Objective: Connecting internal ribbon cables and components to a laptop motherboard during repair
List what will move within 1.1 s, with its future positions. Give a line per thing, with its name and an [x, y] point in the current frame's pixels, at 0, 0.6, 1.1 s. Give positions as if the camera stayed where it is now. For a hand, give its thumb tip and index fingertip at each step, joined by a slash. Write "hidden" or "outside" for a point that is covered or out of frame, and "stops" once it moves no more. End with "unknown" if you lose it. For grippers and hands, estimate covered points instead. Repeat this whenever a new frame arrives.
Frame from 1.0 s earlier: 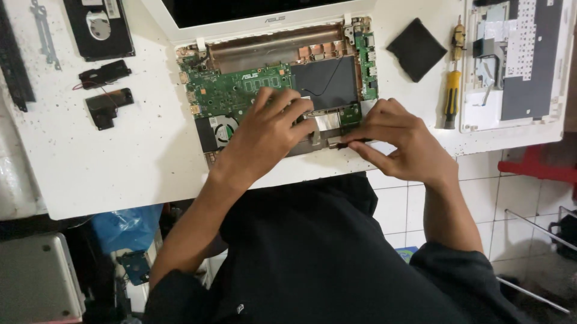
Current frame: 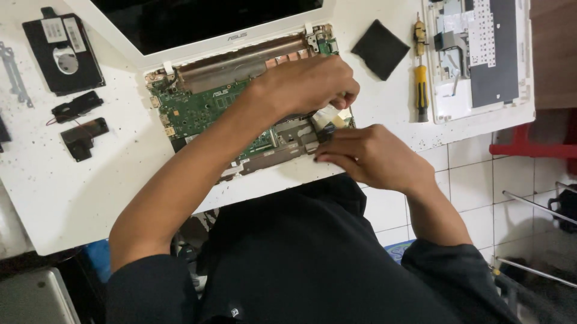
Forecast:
silver flat ribbon cable with black tape: [328, 119] [300, 129] [272, 140]
left hand: [332, 102]/[334, 110] [297, 142]/[298, 143] [268, 182]/[263, 181]
right hand: [319, 157]/[314, 151] [348, 140]/[346, 140] [275, 161]/[275, 152]

